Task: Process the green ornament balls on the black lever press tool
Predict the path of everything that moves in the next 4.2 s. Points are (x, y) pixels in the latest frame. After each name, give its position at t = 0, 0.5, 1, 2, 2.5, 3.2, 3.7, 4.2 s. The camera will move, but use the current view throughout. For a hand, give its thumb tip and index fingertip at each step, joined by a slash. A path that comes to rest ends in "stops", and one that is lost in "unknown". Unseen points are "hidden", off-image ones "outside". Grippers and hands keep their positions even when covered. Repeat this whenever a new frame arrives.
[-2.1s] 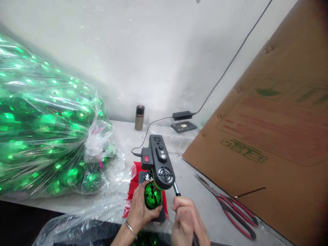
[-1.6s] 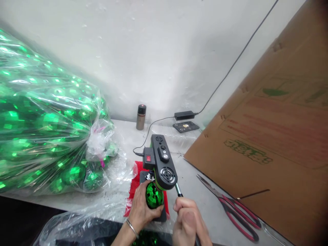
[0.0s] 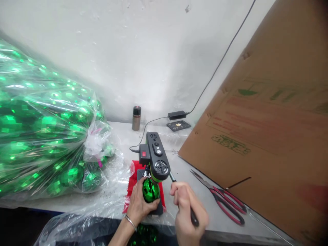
green faceted ornament ball: (151, 191) outside hidden hidden hidden hidden hidden hidden
black press lever handle: (184, 201) (182, 202) (181, 195) stops
large clear bag of green ornaments: (51, 128) (51, 128) (51, 128) (51, 128) (51, 128) outside outside outside
left hand: (155, 199)/(146, 177) outside/(134, 228) outside outside (119, 224)/(123, 219) (80, 164)/(66, 167) (54, 145)/(21, 142) (59, 140)/(42, 129)
right hand: (178, 189)/(171, 205) (171, 191)/(171, 188) outside outside unknown

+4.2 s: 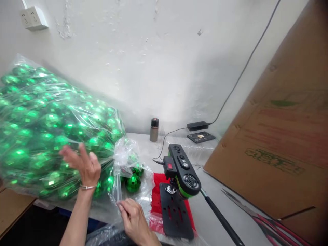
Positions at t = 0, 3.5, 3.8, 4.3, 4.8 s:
green faceted ornament ball: (133, 183) (176, 209) stops
black press lever handle: (221, 218) (221, 218) (221, 218) (221, 225) (221, 225)
large clear bag of green ornaments: (59, 133) (98, 144) stops
left hand: (95, 149)/(85, 139) (184, 218)/(168, 195) (184, 218)/(170, 195) stops
right hand: (121, 204)/(115, 208) outside/(220, 243) (212, 240)/(218, 212) (217, 221)/(209, 233) (216, 219)/(210, 236)

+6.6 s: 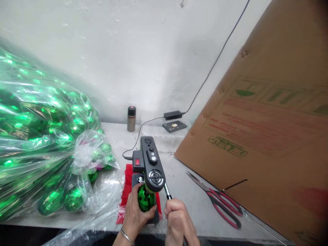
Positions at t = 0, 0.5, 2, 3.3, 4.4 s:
green faceted ornament ball: hidden hidden (111, 161) (140, 195) (145, 198)
black press lever handle: hidden (170, 220) (178, 216) (181, 214) (177, 217)
left hand: (150, 204)/(140, 185) (150, 203)/(140, 185) (115, 163)/(112, 154) (143, 203)/(136, 182) (149, 202)/(142, 184)

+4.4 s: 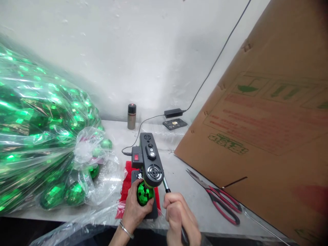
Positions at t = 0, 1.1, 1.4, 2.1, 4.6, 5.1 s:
green faceted ornament ball: (93, 172) (93, 172) (93, 172) (93, 172) (88, 174) (107, 194)
left hand: (148, 199)/(142, 181) (149, 197)/(140, 180) (148, 197)/(139, 180) (148, 197)/(140, 181) (100, 175)/(98, 164) (102, 189)/(110, 187)
right hand: (172, 206)/(164, 224) (173, 206)/(163, 224) (173, 206)/(163, 224) (172, 210)/(162, 223) (168, 199)/(164, 215) (170, 200)/(164, 216)

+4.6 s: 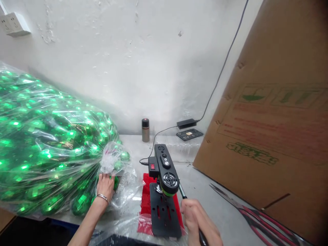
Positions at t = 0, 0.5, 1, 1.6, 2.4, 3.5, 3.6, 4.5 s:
green faceted ornament ball: (112, 182) (130, 199) (149, 207) (163, 207) (164, 204) stops
left hand: (120, 186)/(118, 176) (123, 199)/(130, 198) (147, 203)/(145, 196) (165, 218)/(156, 194) (170, 219)/(159, 195) (170, 218)/(160, 196) (170, 217)/(160, 196) (169, 215)/(158, 195)
right hand: (186, 208)/(184, 224) (188, 208)/(183, 223) (186, 201)/(183, 220) (188, 205)/(186, 224) (190, 214)/(187, 233) (192, 216)/(185, 234) stops

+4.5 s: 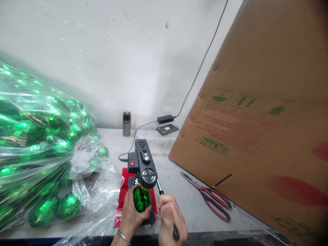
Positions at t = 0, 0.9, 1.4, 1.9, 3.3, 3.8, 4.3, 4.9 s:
green faceted ornament ball: (142, 198) (136, 213) hidden hidden hidden hidden hidden hidden
green faceted ornament ball: hidden hidden hidden (100, 168) (137, 198) (141, 199) (141, 201) (141, 202)
black press lever handle: (167, 211) (171, 207) (168, 207) (168, 209) (171, 205) (170, 207) (169, 210) (169, 211)
left hand: (146, 204)/(137, 186) (141, 222)/(129, 199) (103, 195)/(109, 186) (106, 168)/(102, 164) (142, 203)/(130, 188) (146, 207)/(134, 187) stops
right hand: (166, 206)/(159, 223) (165, 196)/(159, 211) (162, 197)/(158, 209) (164, 199)/(158, 213) (165, 191)/(161, 211) (166, 197)/(162, 216) (166, 204)/(159, 221) (167, 205)/(158, 221)

